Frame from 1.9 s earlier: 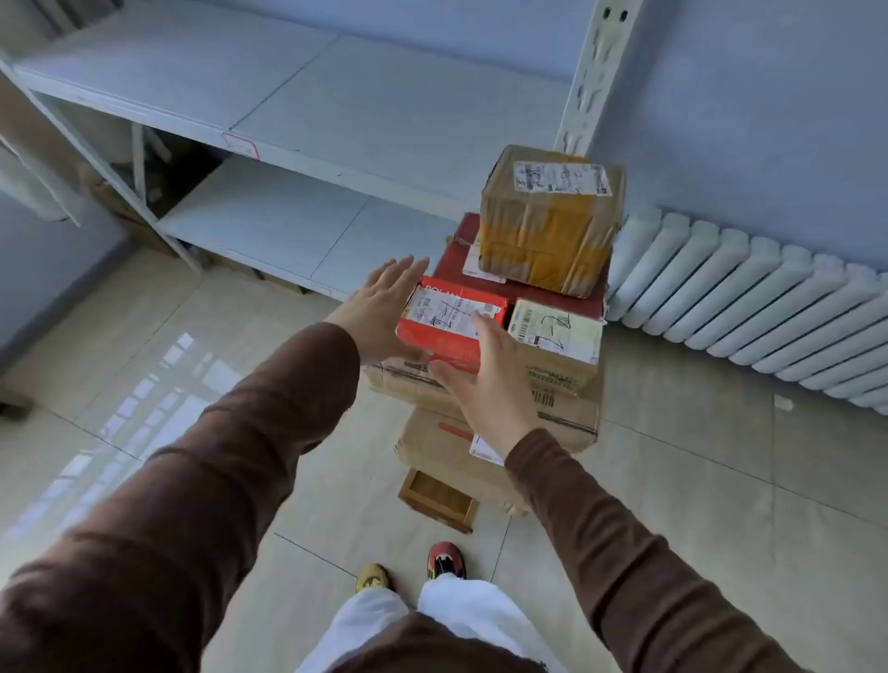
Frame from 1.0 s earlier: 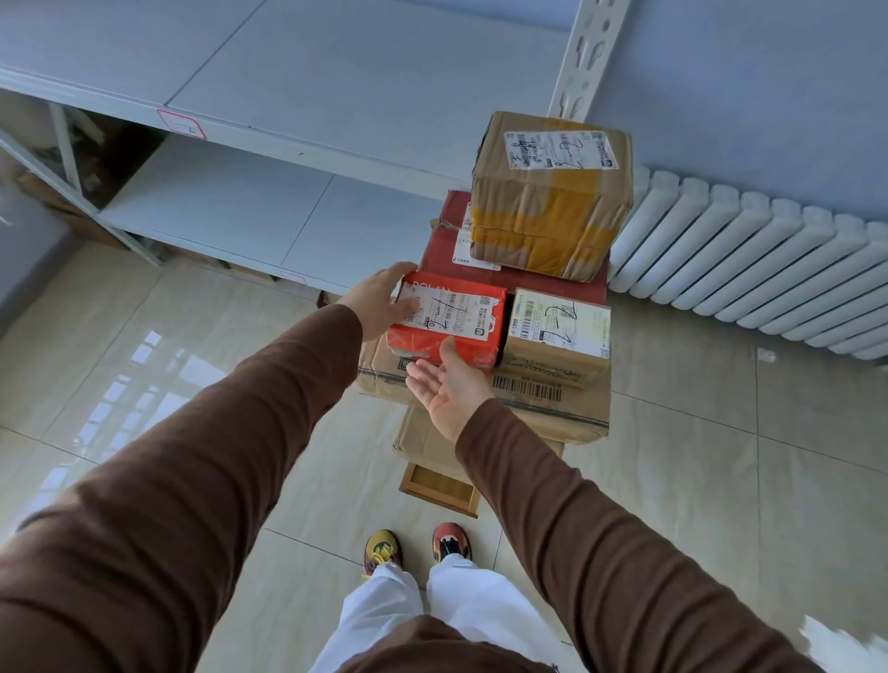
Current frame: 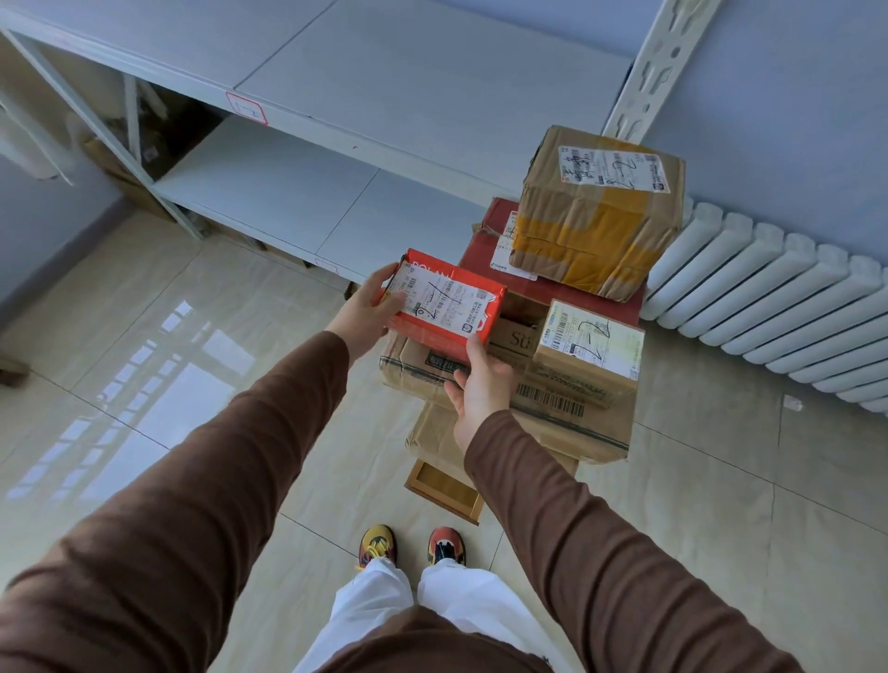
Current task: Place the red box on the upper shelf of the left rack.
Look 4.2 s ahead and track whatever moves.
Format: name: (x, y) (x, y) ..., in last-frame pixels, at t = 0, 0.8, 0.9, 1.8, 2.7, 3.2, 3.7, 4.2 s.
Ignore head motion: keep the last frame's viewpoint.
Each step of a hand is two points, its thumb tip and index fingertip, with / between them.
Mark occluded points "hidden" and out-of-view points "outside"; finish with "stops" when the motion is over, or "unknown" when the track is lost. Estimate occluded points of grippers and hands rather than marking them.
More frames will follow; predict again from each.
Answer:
small red box: (443, 304) outside outside hidden hidden hidden hidden hidden
left hand: (402, 292)/(401, 269) outside outside unknown
right hand: (469, 336)/(467, 351) outside/(52, 399) outside unknown

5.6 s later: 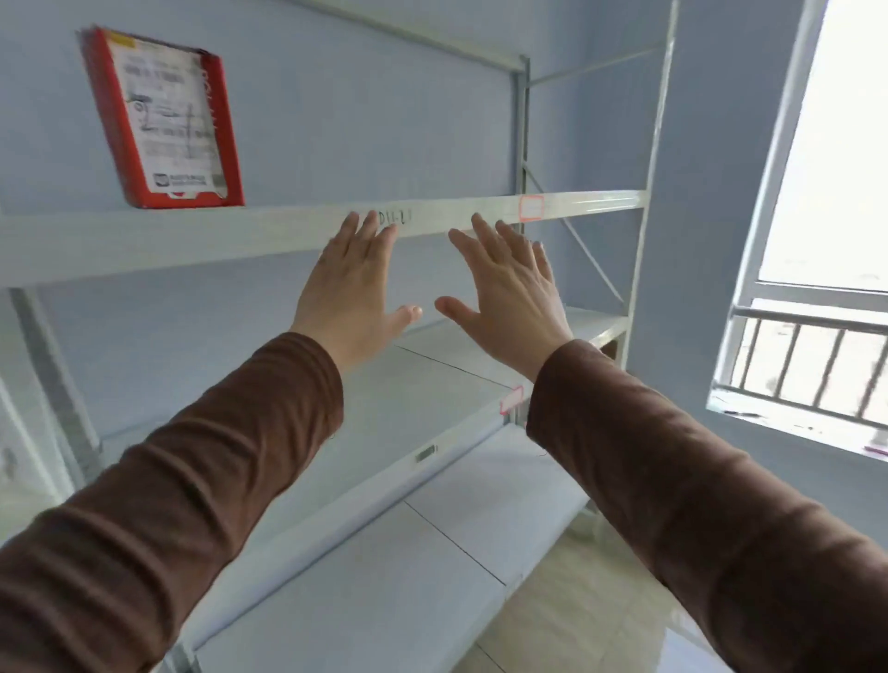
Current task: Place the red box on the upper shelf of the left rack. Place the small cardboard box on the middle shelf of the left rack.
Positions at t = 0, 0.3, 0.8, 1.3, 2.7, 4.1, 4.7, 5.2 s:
small cardboard box: hidden hidden hidden hidden hidden hidden outside (742, 587)
left hand: (418, 300)/(385, 218) (627, 395)/(604, 311) outside unknown
right hand: (437, 295)/(456, 228) (660, 412)/(685, 339) outside unknown

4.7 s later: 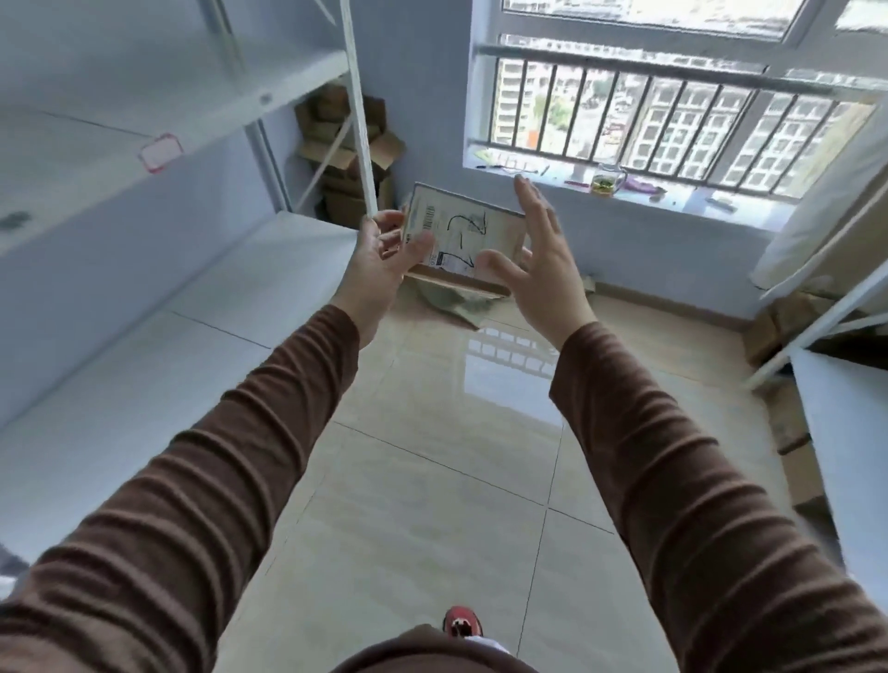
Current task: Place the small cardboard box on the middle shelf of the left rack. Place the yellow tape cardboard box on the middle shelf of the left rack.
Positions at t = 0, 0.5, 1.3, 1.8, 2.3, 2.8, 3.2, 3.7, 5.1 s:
small cardboard box: (463, 241) (220, 246) outside outside outside outside outside hidden hidden
left hand: (433, 233)/(409, 221) (173, 212)/(177, 211) outside outside outside outside outside (177, 290)/(137, 215) outside
right hand: (477, 257)/(518, 182) (231, 268)/(240, 219) outside outside outside outside outside (188, 283)/(216, 232) outside

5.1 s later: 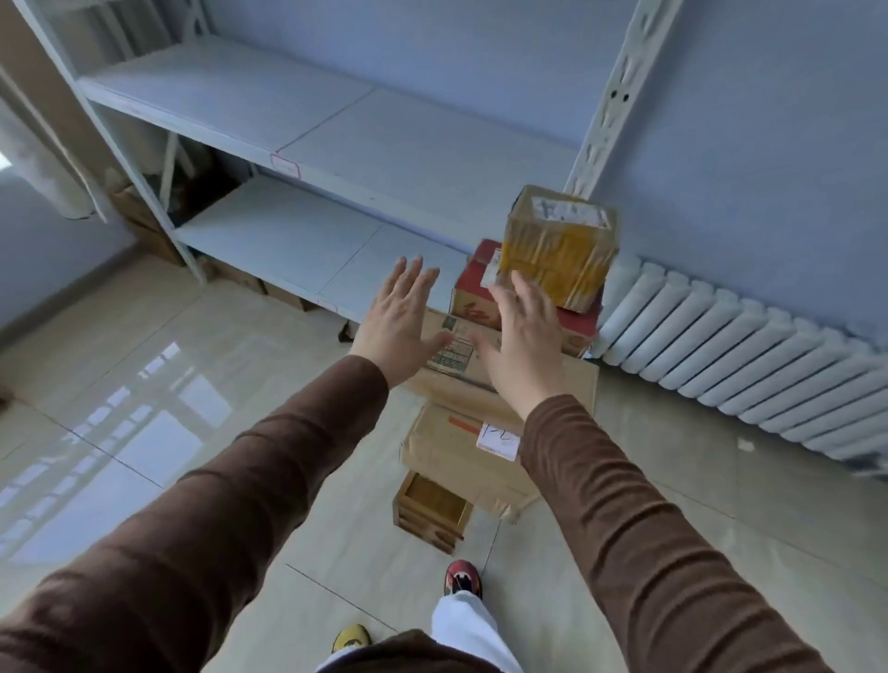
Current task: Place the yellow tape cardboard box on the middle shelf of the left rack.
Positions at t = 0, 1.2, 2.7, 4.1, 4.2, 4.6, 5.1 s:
yellow-taped cardboard box: (558, 247) (556, 197) hidden hidden hidden hidden hidden
left hand: (454, 327)/(431, 260) (504, 194)/(495, 195) unknown
right hand: (472, 326)/(495, 284) (582, 220)/(584, 218) outside unknown

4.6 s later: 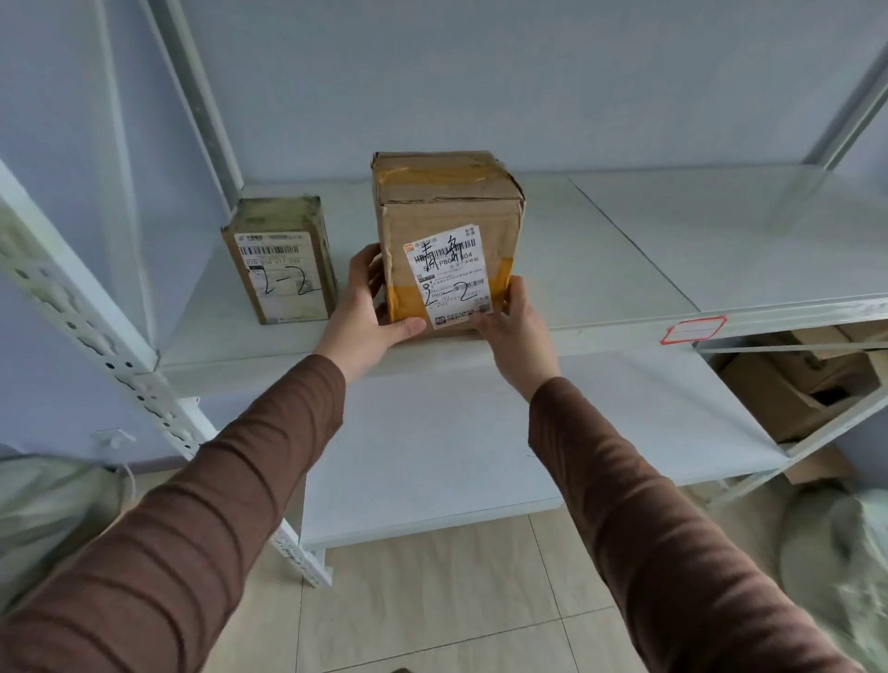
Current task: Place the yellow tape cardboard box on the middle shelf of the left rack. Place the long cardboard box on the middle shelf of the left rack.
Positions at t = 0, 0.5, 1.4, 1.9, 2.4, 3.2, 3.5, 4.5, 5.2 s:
yellow-taped cardboard box: (447, 244) (444, 240) (437, 226) (425, 227) stops
left hand: (425, 325)/(387, 248) (429, 317)/(366, 234) (421, 296)/(366, 220) (472, 365)/(441, 273) outside unknown
right hand: (475, 315)/(490, 302) (461, 308)/(497, 264) (461, 283)/(488, 249) (512, 360)/(578, 320) outside unknown

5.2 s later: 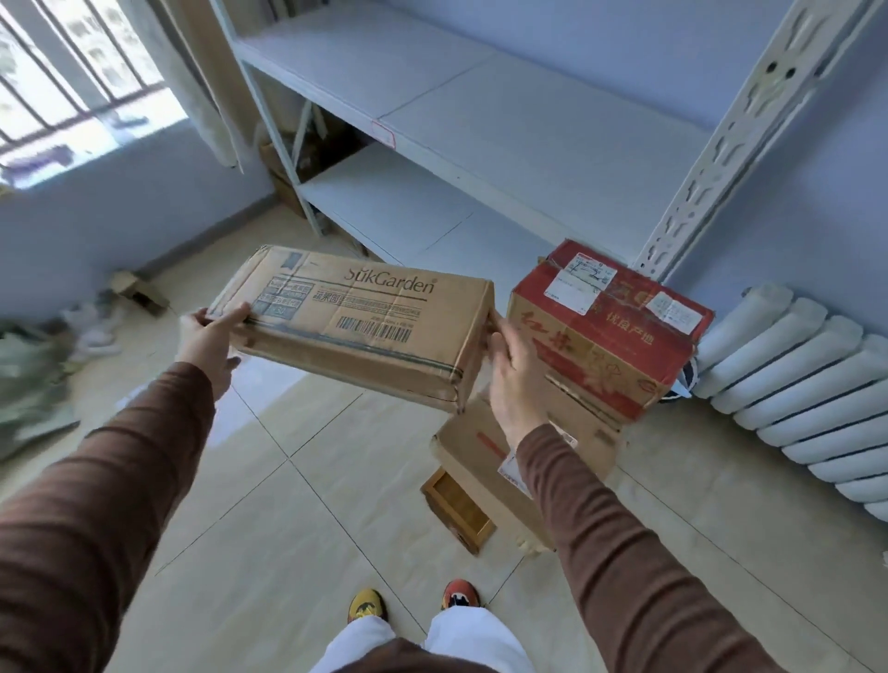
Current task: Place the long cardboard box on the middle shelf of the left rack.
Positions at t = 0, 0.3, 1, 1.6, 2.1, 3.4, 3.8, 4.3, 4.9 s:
long cardboard box: (357, 322) (197, 310) outside outside outside hidden hidden hidden hidden
left hand: (248, 304)/(221, 308) (67, 299)/(35, 312) outside outside outside unknown
right hand: (496, 332)/(487, 313) (347, 289)/(343, 259) outside outside outside unknown

